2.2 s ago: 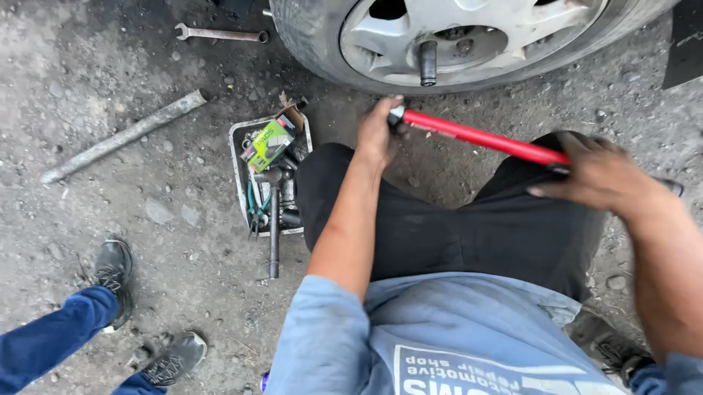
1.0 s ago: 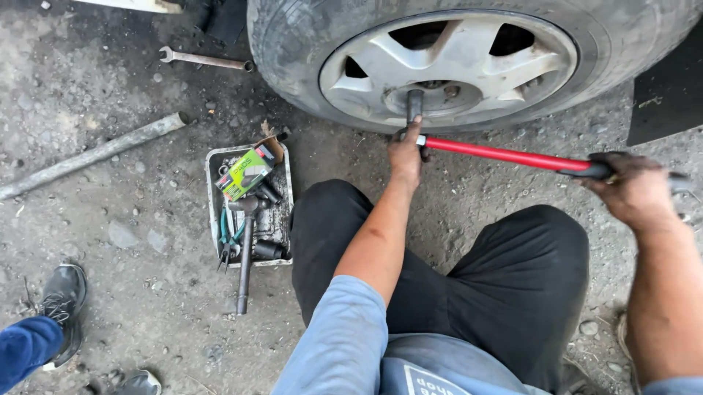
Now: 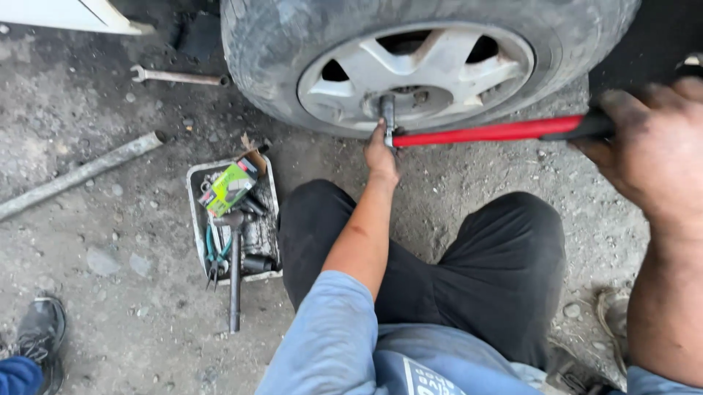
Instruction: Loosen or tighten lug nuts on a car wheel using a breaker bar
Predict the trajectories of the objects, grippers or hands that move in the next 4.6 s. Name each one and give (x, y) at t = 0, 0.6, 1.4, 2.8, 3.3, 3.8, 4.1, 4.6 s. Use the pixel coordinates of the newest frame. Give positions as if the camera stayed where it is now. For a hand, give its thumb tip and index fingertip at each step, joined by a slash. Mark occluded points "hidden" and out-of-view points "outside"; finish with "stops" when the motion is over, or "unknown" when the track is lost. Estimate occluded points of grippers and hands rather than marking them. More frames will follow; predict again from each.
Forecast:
red torque wrench with black handle: (525, 129) (524, 132) (522, 121) (536, 129) (497, 156) (509, 114) (496, 150) (527, 111)
right hand: (568, 148)/(603, 109) (563, 153)/(603, 109) (568, 135)/(596, 92) (600, 140)/(618, 121) (525, 175)/(539, 159) (628, 93)/(615, 77) (529, 166)/(535, 149) (642, 96)/(627, 91)

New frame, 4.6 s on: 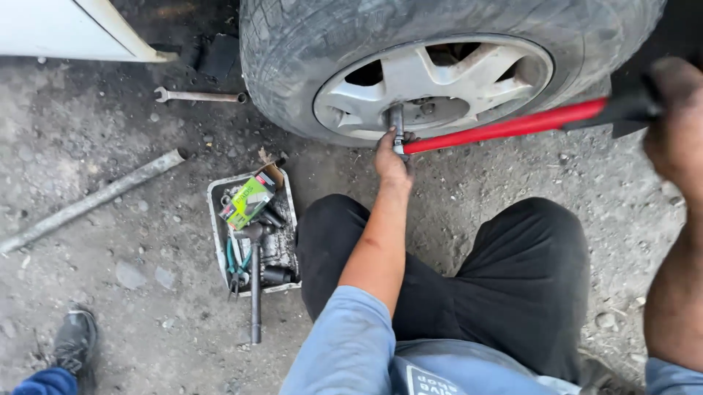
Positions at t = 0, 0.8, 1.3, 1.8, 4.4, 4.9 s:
red torque wrench with black handle: (544, 121) (539, 139) (513, 125) (505, 151) (544, 124) (505, 146)
left hand: (394, 129)/(395, 131) (388, 130)/(389, 130) (389, 125)/(386, 128) (393, 125)/(391, 125) (399, 123)/(394, 121) (384, 113)/(387, 115)
right hand: (666, 102)/(649, 97) (631, 134)/(634, 107) (628, 104)/(626, 91) (551, 159)/(559, 143) (658, 124)/(657, 90) (547, 161)/(547, 149)

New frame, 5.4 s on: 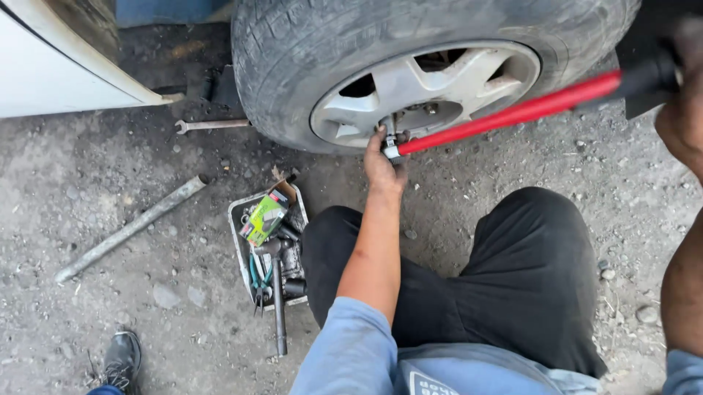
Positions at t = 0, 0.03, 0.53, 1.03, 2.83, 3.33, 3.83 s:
red torque wrench with black handle: (549, 104) (553, 109) (562, 106) (519, 142) (425, 109) (561, 125) (577, 118)
left hand: (385, 129)/(385, 129) (386, 128)/(385, 127) (387, 121)/(389, 126) (389, 128)/(389, 127) (392, 137)/(393, 134) (387, 122)/(387, 123) (402, 118)/(398, 122)
right hand: (656, 68)/(636, 64) (661, 87)/(639, 77) (689, 101)/(644, 64) (572, 146)/(565, 129) unknown

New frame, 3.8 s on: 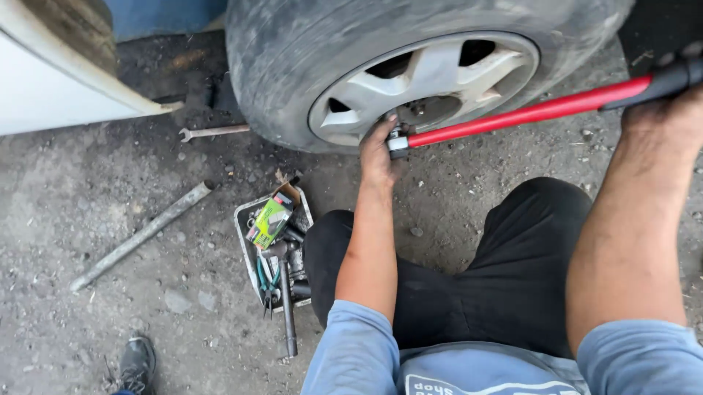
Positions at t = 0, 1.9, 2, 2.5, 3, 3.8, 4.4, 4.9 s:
red torque wrench with black handle: (571, 104) (588, 109) (581, 119) (536, 116) (530, 141) (511, 136) (470, 135) (486, 98)
deep metal lug socket: (392, 118) (419, 115) (418, 120) (398, 120) (401, 122) (419, 115) (418, 122) (429, 116)
left hand: (396, 116)/(392, 121) (420, 130)/(435, 133) (420, 132)/(425, 136) (391, 129)/(337, 104) (377, 123)/(338, 117) (391, 135)/(373, 134) (387, 129)/(369, 130) (390, 128)/(377, 130)
right hand: outside outside (700, 66)/(696, 75) (671, 58)/(659, 66) (619, 117)/(610, 130) (480, 117)/(490, 129) (439, 125)/(445, 131) (467, 88)/(474, 93)

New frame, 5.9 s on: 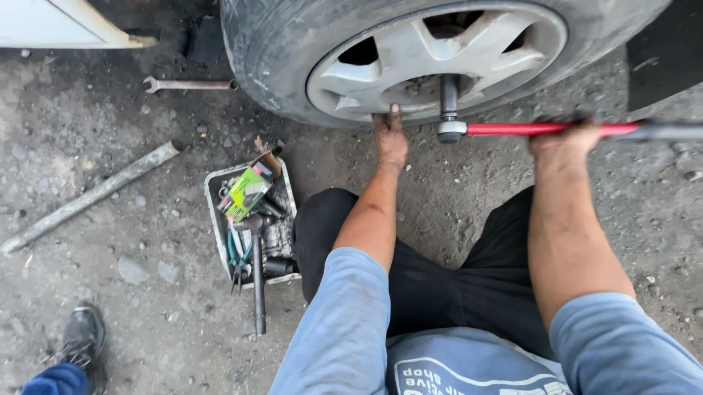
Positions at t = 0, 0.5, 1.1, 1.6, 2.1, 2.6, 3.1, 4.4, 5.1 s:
red torque wrench with black handle: (588, 129) (616, 98) (615, 96) (587, 124) (565, 120) (590, 109) (600, 110) (593, 122) (562, 117)
deep metal lug socket: (448, 93) (443, 95) (438, 95) (434, 94) (424, 93) (428, 101) (432, 102) (423, 99) (405, 97)
car wheel with silver rim and tire: (436, 49) (433, 46) (432, 48) (431, 43) (428, 44) (453, 47) (461, 19) (437, 44) (437, 44)
left hand: (393, 106)/(383, 102) (389, 106)/(374, 106) (385, 104)/(356, 120) (378, 100)/(348, 103) (376, 102)/(336, 102) (299, 52)/(241, 35) outside (424, 118)/(427, 125) (409, 115)/(408, 120)
right hand: (592, 108)/(584, 119) (587, 80)/(587, 87) (584, 81)/(581, 88) (578, 103)/(574, 118) (559, 103)/(555, 112) (563, 98)/(560, 108) (570, 94)/(570, 105) (577, 108)/(577, 116) (521, 101)/(537, 107)

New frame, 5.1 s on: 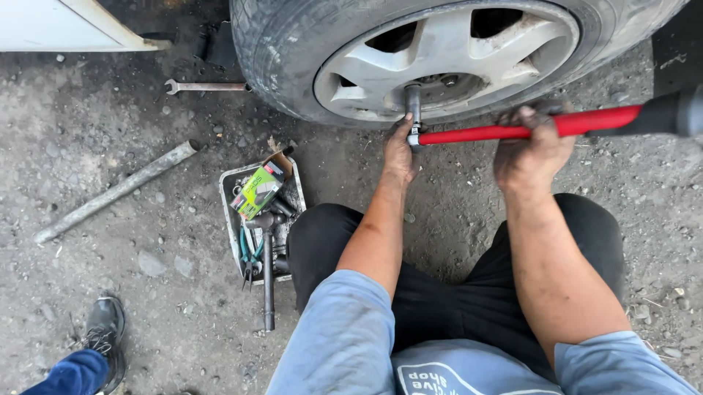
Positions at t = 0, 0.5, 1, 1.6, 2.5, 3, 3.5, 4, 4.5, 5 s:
red torque wrench with black handle: (571, 124) (564, 127) (564, 124) (571, 115) (578, 102) (566, 102) (563, 105) (593, 105) (618, 106) (648, 113)
left hand: (417, 119)/(416, 124) (419, 112)/(414, 118) (420, 109)/(411, 124) (408, 106)/(423, 115) (413, 104)/(418, 108) (419, 107)/(415, 114) (430, 111)/(415, 124) (428, 107)/(410, 108) (419, 106)/(411, 118) (429, 114)/(421, 124)
right hand: (525, 107)/(541, 114) (547, 114)/(546, 123) (544, 110)/(543, 118) (546, 106)/(545, 113) (548, 98)/(550, 102) (524, 101)/(543, 100) (524, 111)/(536, 108) (554, 112)/(565, 110) (576, 112)/(588, 108) (607, 117)/(621, 115)

